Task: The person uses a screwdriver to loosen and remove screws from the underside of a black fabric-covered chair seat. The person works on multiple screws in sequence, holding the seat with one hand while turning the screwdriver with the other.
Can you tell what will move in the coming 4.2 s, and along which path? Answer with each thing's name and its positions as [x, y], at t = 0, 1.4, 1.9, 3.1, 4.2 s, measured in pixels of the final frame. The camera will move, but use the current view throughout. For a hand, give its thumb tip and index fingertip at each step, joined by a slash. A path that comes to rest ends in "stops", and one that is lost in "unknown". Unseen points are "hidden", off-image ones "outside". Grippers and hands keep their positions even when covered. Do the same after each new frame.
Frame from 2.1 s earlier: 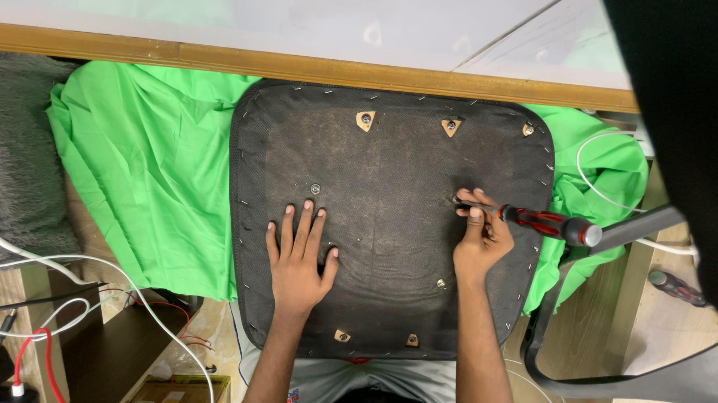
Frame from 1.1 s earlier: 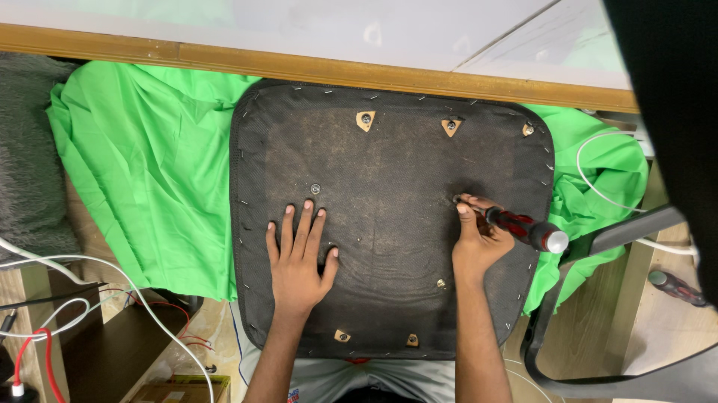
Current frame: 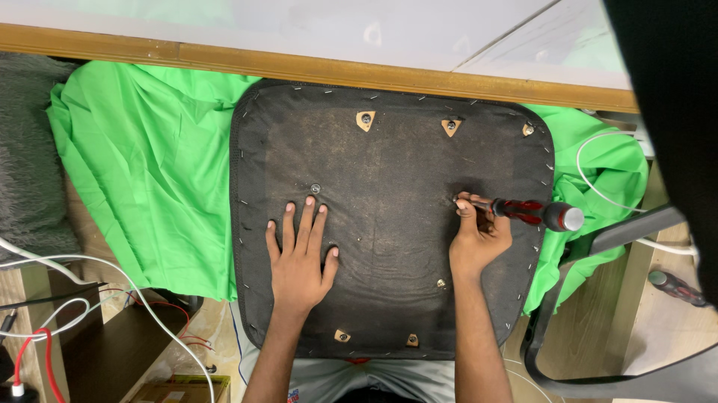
red and black screwdriver: [523, 210] [528, 215] [525, 207] [523, 196] [520, 213]
left hand: [334, 247]/[320, 208] [351, 244]/[327, 204] [359, 255]/[329, 205] [361, 271]/[332, 207] [360, 266]/[335, 207]

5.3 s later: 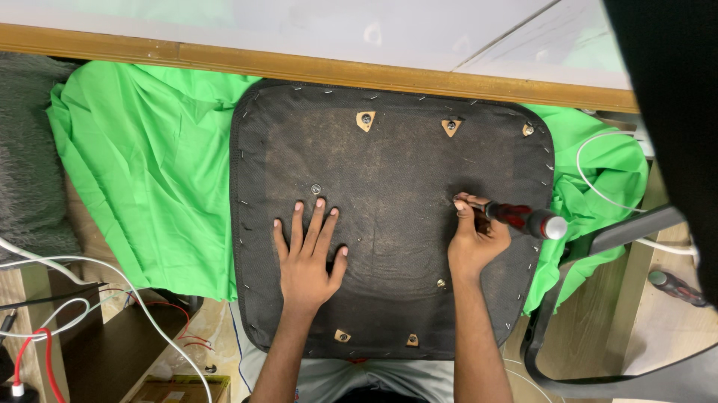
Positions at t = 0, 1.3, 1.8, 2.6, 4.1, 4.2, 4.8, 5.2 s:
red and black screwdriver: [514, 215] [520, 211] [519, 215] [523, 202] [528, 206] [528, 209] [517, 221] [518, 218]

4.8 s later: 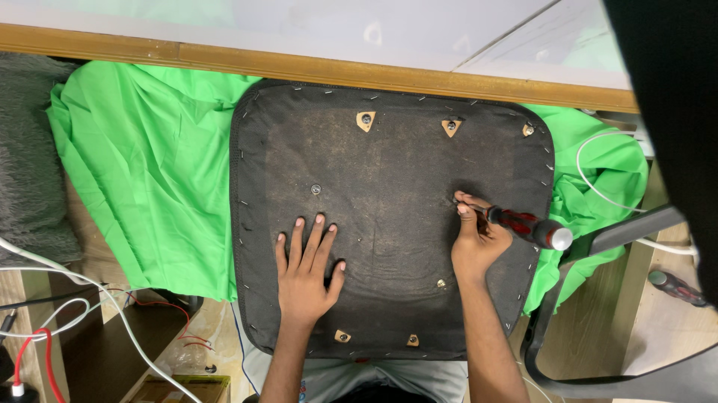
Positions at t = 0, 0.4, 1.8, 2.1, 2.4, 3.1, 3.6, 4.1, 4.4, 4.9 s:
red and black screwdriver: [517, 222] [518, 218] [498, 224] [498, 222] [489, 230] [490, 220] [516, 245] [460, 304] [435, 300] [418, 305]
black fabric-covered chair seat: [391, 219] [391, 219] [379, 220] stops
right hand: [461, 202]/[464, 197] [461, 202]/[466, 196] [453, 202]/[452, 200] [448, 201]/[452, 199] [453, 205]/[450, 196] [447, 200]/[451, 199] [449, 208]/[457, 209] [409, 262]/[410, 264] [387, 264]/[388, 264] [378, 266]/[378, 266]

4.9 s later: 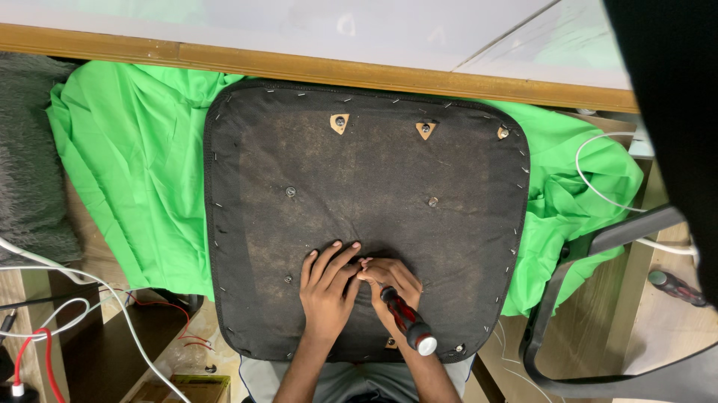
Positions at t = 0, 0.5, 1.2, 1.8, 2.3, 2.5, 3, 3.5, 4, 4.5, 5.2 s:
red and black screwdriver: [401, 310] [366, 309] [401, 285] [380, 317] [361, 320] [365, 318] [372, 318] [402, 280] [373, 304] [378, 303] [385, 300]
right hand: [362, 270]/[362, 271] [358, 270]/[358, 264] [365, 271]/[366, 268] [357, 277]/[355, 273] [347, 277]/[349, 271] [348, 276]/[349, 269] [345, 272]/[347, 268] [365, 266]/[362, 264] [358, 276]/[358, 264] [364, 274]/[361, 267] [360, 271]/[363, 263]

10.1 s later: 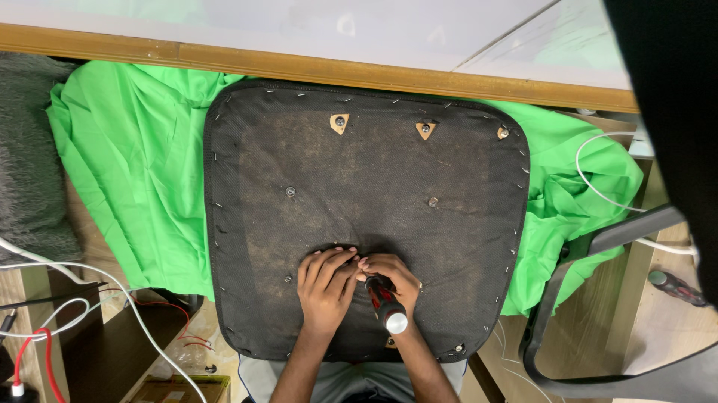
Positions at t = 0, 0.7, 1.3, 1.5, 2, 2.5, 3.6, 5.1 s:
red and black screwdriver: [383, 298] [388, 291] [384, 286] [390, 294] [394, 297] [389, 296] [388, 284] [379, 306]

